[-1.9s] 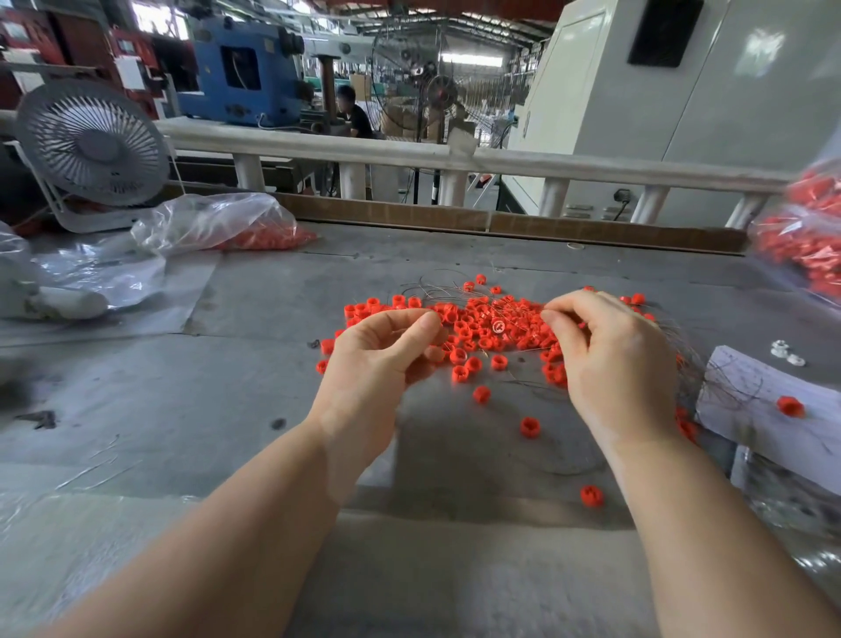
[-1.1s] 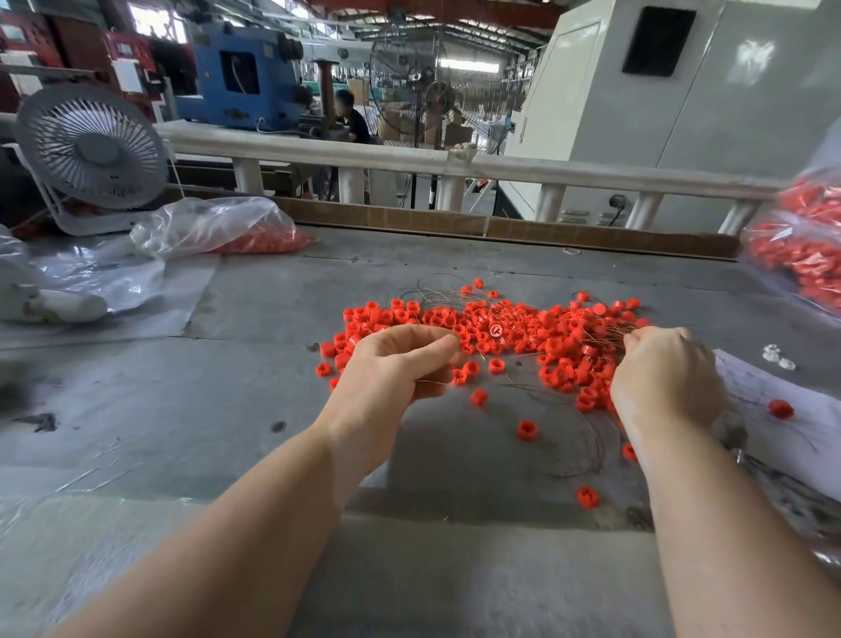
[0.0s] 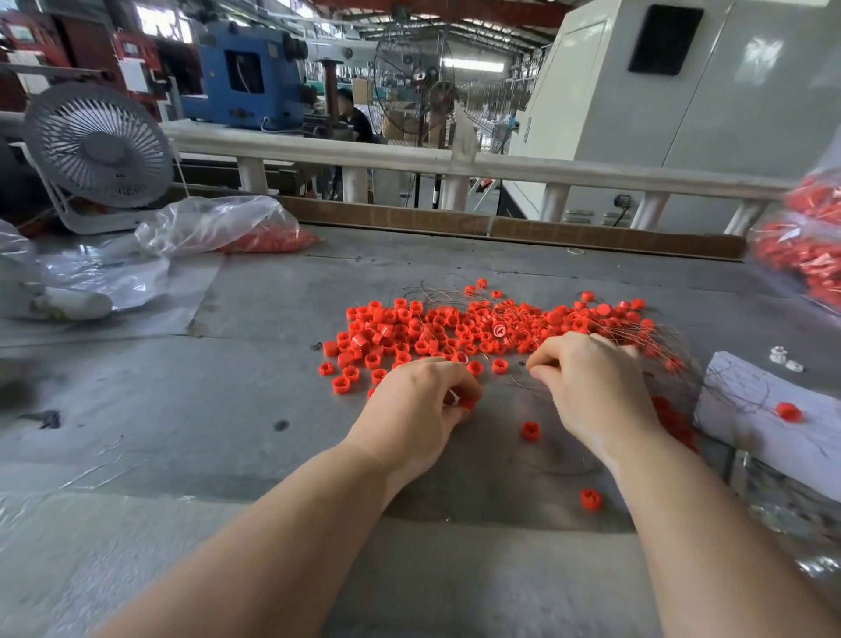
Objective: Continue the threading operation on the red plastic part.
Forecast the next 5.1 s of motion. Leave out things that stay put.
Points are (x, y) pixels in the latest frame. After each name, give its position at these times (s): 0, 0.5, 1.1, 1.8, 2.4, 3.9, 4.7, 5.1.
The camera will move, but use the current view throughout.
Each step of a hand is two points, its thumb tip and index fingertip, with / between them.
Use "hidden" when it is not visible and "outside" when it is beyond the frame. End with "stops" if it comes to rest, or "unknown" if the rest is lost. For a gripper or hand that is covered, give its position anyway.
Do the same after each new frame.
red plastic seal cap: (467, 403) (463, 382) (463, 384) (464, 387) (465, 374) (458, 338) (471, 342) (470, 332)
thin metal wire: hidden hidden hidden hidden (515, 359) (479, 342) (481, 338) (485, 330)
left hand: (470, 398)/(481, 387) (459, 379)/(475, 367) (459, 381)/(472, 371) (462, 383)/(475, 373) (459, 367)/(473, 353) (473, 356)/(475, 323) (476, 363)/(485, 330) (473, 352)/(480, 327)
right hand: (532, 357)/(524, 366) (526, 360)/(514, 362) (528, 354)/(523, 362) (523, 375)/(541, 381) (508, 330)/(512, 346) (483, 340)/(469, 340) (481, 338)/(469, 340) (492, 327)/(480, 328)

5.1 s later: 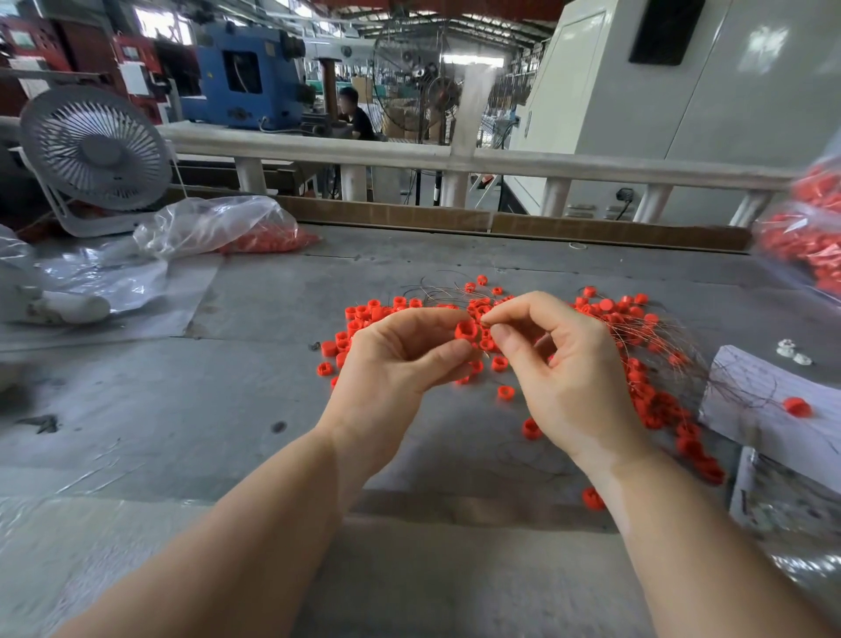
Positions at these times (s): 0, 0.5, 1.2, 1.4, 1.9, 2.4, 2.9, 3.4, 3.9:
thin metal wire: (484, 328) (480, 333) (483, 329) (483, 330) (479, 334) (482, 337) (482, 345) (484, 350) (477, 353)
left hand: (472, 350)/(478, 325) (466, 347)/(475, 315) (449, 333)/(473, 306) (449, 332)/(469, 305) (454, 338)/(474, 315) (459, 342)/(478, 317) (461, 338)/(490, 324) (467, 340)/(491, 329) (462, 335)/(485, 323)
right hand: (491, 325)/(479, 325) (491, 331)/(479, 334) (496, 329)/(485, 332) (498, 327)/(486, 332) (486, 331)/(477, 335) (479, 335)/(477, 334) (480, 340)/(465, 341) (485, 355)/(479, 348) (470, 358)/(481, 352)

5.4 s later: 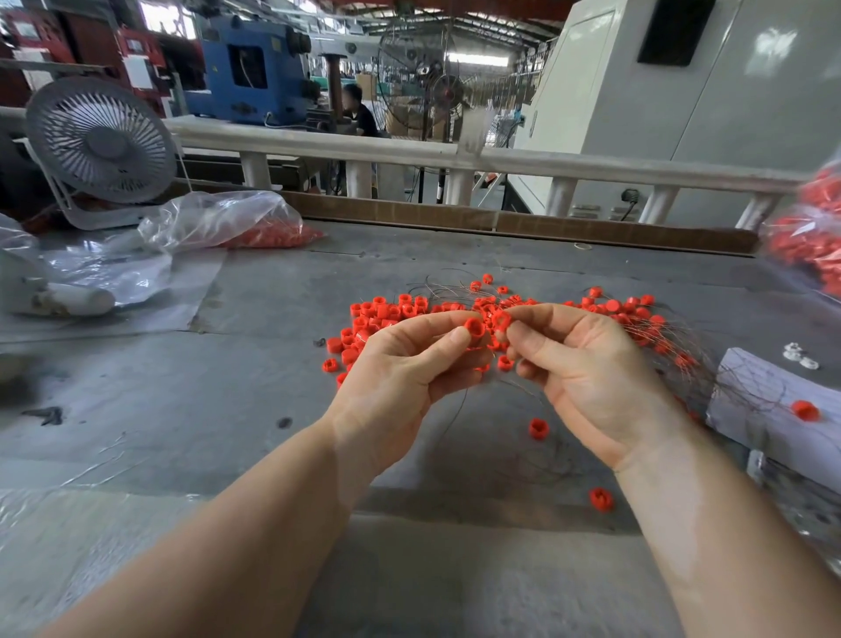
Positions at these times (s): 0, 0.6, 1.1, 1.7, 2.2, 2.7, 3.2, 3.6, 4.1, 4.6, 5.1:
red plastic seal cap: (474, 328) (474, 326) (477, 331) (477, 336) (472, 339) (478, 333) (480, 328) (480, 328) (479, 332) (478, 335) (493, 338)
thin metal wire: (463, 399) (452, 400) (448, 399) hidden hidden (457, 398) (443, 401) (444, 403) (457, 399) (465, 397) (489, 394)
small red plastic insert: (501, 321) (484, 324) (483, 327) (481, 334) (474, 338) (481, 330) (482, 325) (482, 326) (482, 329) hidden hidden
left hand: (466, 332)/(485, 320) (470, 332)/(486, 315) (475, 334)/(493, 320) (478, 341)/(492, 325) (467, 342)/(484, 335) (474, 338)/(488, 324) (481, 335)/(492, 317) (480, 333)/(493, 320) (481, 341)/(491, 320) (477, 344)/(482, 329) (479, 347)/(498, 335)
right hand: (511, 333)/(497, 316) (493, 325)/(490, 326) (492, 330)/(488, 332) (489, 334)/(484, 337) (482, 343)/(477, 344) (490, 328)/(485, 336) (492, 323)/(487, 331) (495, 325)/(492, 331) (495, 327)/(489, 335) (483, 348)/(481, 342) (496, 339)/(495, 341)

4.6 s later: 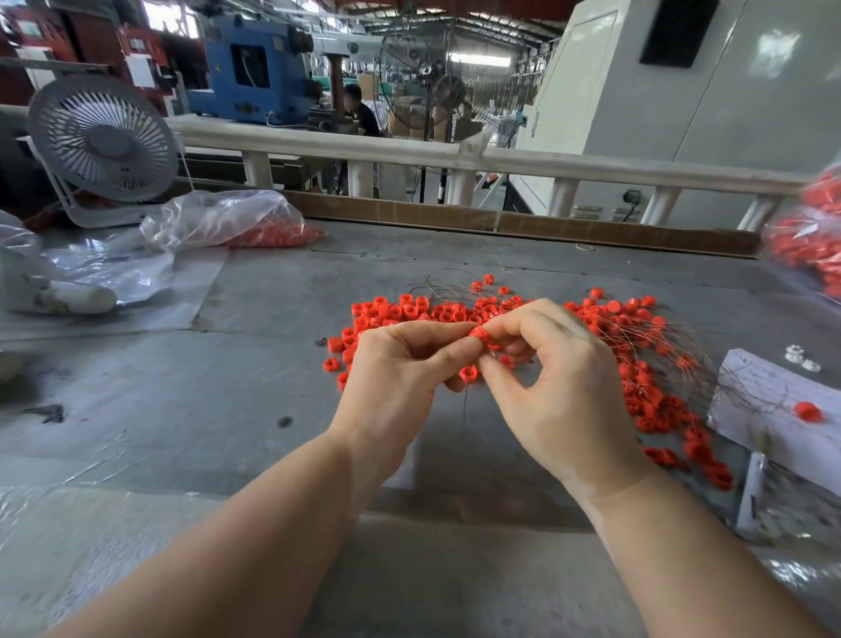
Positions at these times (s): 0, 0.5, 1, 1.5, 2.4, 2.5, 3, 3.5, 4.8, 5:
thin metal wire: (467, 397) (490, 395) (502, 394) (497, 392) (477, 326) (477, 326) (471, 329) (466, 326) (449, 305) (455, 312)
left hand: (479, 344)/(484, 329) (481, 347)/(500, 336) (478, 340)/(489, 337) (493, 336)/(488, 336) (476, 352)/(469, 328) (477, 349)/(462, 328) (465, 353)/(442, 337) (470, 352)/(429, 324) (474, 347)/(441, 321) (481, 350)/(459, 303)
right hand: (485, 349)/(483, 342) (497, 339)/(497, 341) (481, 340)/(486, 334) (478, 346)/(484, 340) (500, 331)/(494, 324) (499, 332)/(496, 325) (498, 337)/(494, 333) (496, 336)/(492, 334) (479, 337)/(467, 308) (479, 337)/(463, 311)

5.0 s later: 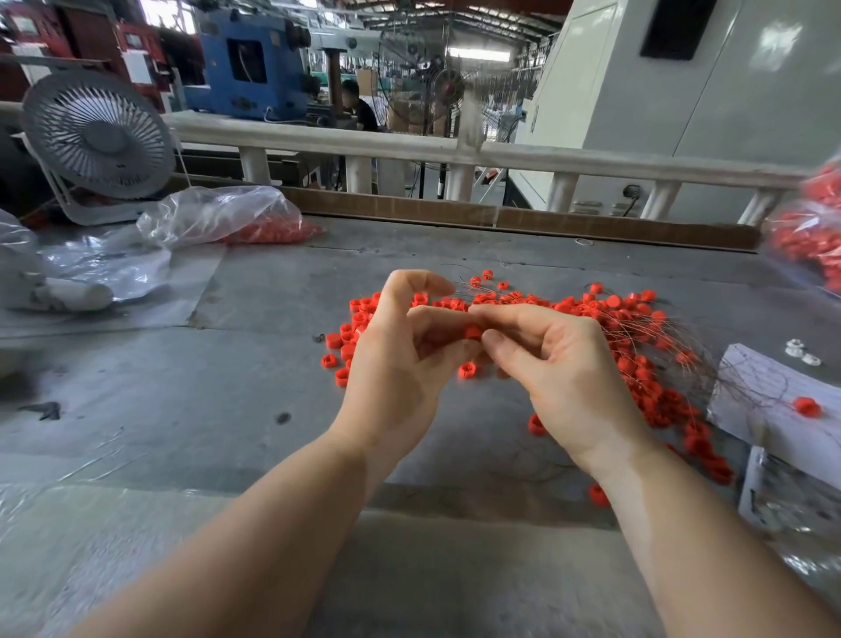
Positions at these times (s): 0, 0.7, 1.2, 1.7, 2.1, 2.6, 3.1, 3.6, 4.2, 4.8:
red plastic seal cap: (473, 333) (480, 334) (485, 329) (476, 322) (483, 330) (486, 317) (472, 330) (473, 327) (477, 332) (485, 330)
thin metal wire: (453, 307) (477, 331) (496, 350) (512, 376) (531, 383) (503, 369) (477, 384) hidden hidden hidden
left hand: (479, 345)/(456, 297) (483, 358)/(476, 338) (492, 344)/(495, 326) (489, 337)/(474, 331) (491, 343)/(474, 348) (490, 338)/(498, 312) (491, 345)/(496, 307) (474, 345)/(469, 295) (476, 350)/(473, 313) (497, 348)/(494, 325)
right hand: (477, 331)/(461, 305) (481, 327)/(465, 317) (493, 310)/(472, 327) (493, 334)/(479, 316) (488, 338)/(486, 333) (477, 327)/(491, 322) (475, 340)/(473, 330) (477, 327)/(464, 299) (472, 335)/(479, 329) (490, 334)/(480, 324)

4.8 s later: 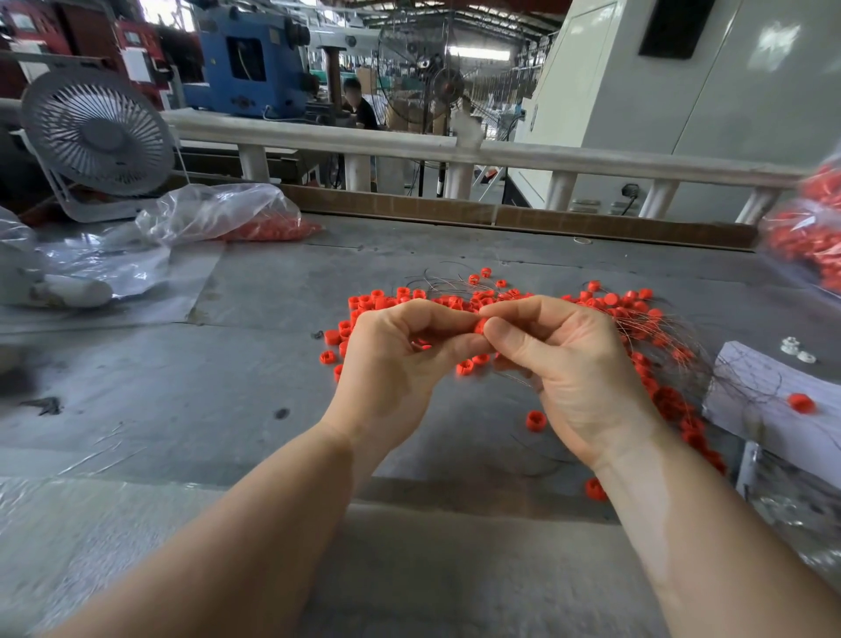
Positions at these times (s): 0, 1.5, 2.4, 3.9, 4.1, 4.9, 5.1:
thin metal wire: hidden hidden (466, 407) (478, 405) (471, 401) (475, 341) (479, 341)
left hand: (495, 345)/(492, 322) (478, 332)/(484, 323) (493, 339)/(484, 332) (477, 341)/(486, 325) (475, 334)/(484, 315) (467, 321)/(480, 303) (472, 323)/(479, 314)
right hand: (488, 330)/(478, 320) (486, 324)/(473, 318) (494, 322)/(474, 315) (478, 326)/(472, 329) (479, 326)/(472, 330) (475, 313)/(462, 322) (476, 318)/(459, 323)

